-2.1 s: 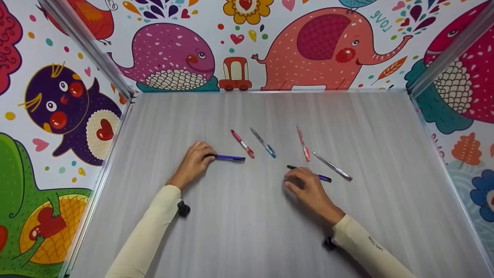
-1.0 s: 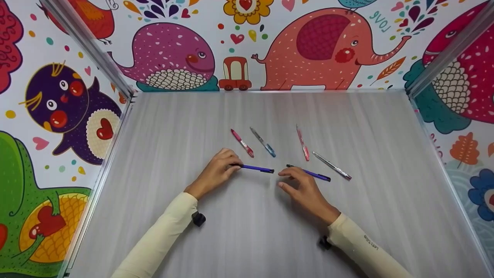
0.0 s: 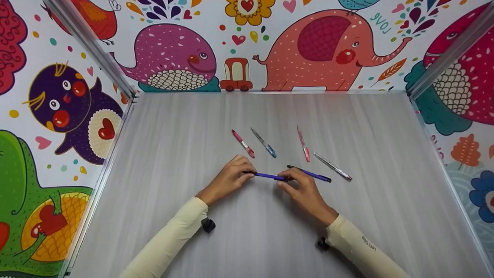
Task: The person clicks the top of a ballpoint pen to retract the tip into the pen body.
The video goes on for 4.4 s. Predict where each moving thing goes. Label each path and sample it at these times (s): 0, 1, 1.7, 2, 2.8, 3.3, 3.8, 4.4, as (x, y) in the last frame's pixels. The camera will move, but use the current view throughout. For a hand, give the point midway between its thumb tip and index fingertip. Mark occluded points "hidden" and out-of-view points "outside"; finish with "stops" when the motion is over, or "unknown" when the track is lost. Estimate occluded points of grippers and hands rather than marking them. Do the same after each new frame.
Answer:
dark blue ballpoint pen: (265, 175) (277, 183) (283, 181) (284, 178) (287, 170) (286, 165) (284, 159) (283, 154)
left hand: (255, 178) (273, 192) (281, 194) (283, 190) (286, 183) (286, 178) (284, 171) (284, 165)
right hand: (276, 185) (279, 183) (282, 177) (284, 172) (288, 154) (286, 150) (282, 147) (282, 142)

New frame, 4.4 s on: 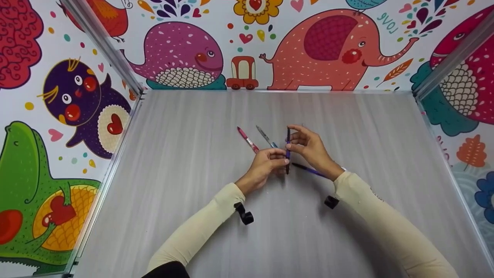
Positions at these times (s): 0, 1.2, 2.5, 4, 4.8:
dark blue ballpoint pen: (288, 151) (291, 149) (287, 155) (270, 165) (265, 164)
left hand: (289, 162) (291, 160) (281, 164) (256, 170) (250, 157)
right hand: (287, 139) (289, 138) (292, 150) (277, 169) (280, 168)

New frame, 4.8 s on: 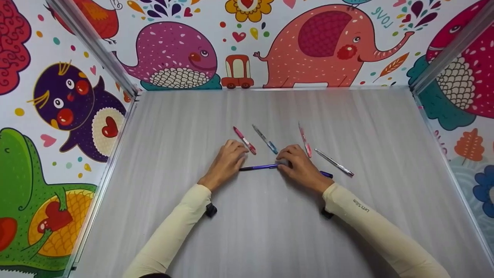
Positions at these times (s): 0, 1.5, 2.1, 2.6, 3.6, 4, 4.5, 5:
pink and white ballpoint pen: (245, 141) (246, 141) (246, 141) (247, 146) (274, 152) (278, 154) (280, 160) (280, 165)
left hand: (246, 157) (242, 142) (242, 140) (243, 145) (267, 165) (274, 169) (277, 173) (281, 175)
right hand: (277, 167) (261, 156) (253, 156) (257, 155) (282, 145) (284, 144) (282, 146) (281, 149)

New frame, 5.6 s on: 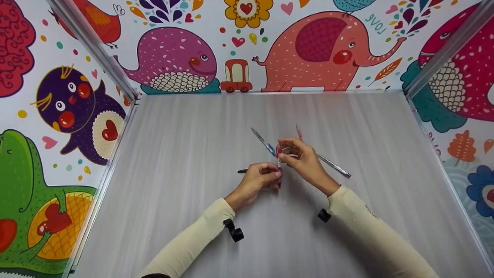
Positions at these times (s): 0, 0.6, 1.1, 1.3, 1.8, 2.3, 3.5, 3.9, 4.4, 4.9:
pink and white ballpoint pen: (279, 165) (273, 174) (277, 175) (276, 171) (278, 162) (279, 163) (278, 159) (276, 160) (271, 166) (273, 173)
left hand: (281, 176) (280, 178) (282, 178) (282, 177) (282, 175) (284, 175) (271, 171) (264, 168) (259, 169) (255, 169)
right hand: (277, 152) (275, 155) (277, 156) (278, 156) (278, 154) (280, 154) (286, 158) (281, 167) (277, 171) (274, 171)

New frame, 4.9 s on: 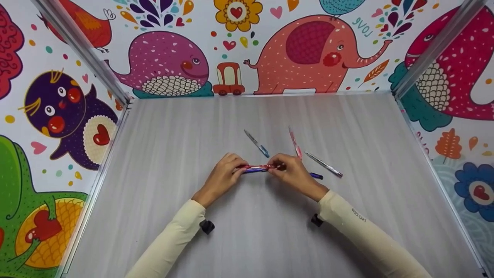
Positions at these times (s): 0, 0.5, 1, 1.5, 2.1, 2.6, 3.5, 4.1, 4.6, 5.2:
pink and white ballpoint pen: (256, 167) (255, 167) (253, 161) (232, 152) (230, 147) (219, 155) stops
left hand: (248, 171) (246, 170) (242, 169) (223, 161) (218, 163) (231, 152) (249, 145) (253, 142) (252, 143) (255, 147)
right hand: (267, 172) (265, 171) (265, 169) (274, 159) (275, 160) (275, 157) (272, 157) (267, 156) (267, 156) (273, 157)

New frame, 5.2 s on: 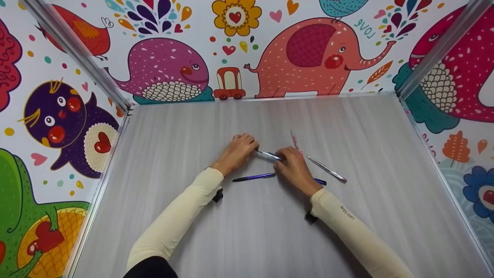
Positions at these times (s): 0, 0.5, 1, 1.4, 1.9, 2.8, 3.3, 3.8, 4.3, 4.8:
light blue and grey ballpoint pen: (267, 154) (273, 158) (277, 160) (279, 161) (277, 163) (276, 167) (275, 170) (277, 172) (277, 164) (276, 165)
left hand: (256, 153) (261, 157) (266, 167) (272, 176) (275, 177) (278, 180) (278, 180) (280, 181) (275, 181) (268, 182)

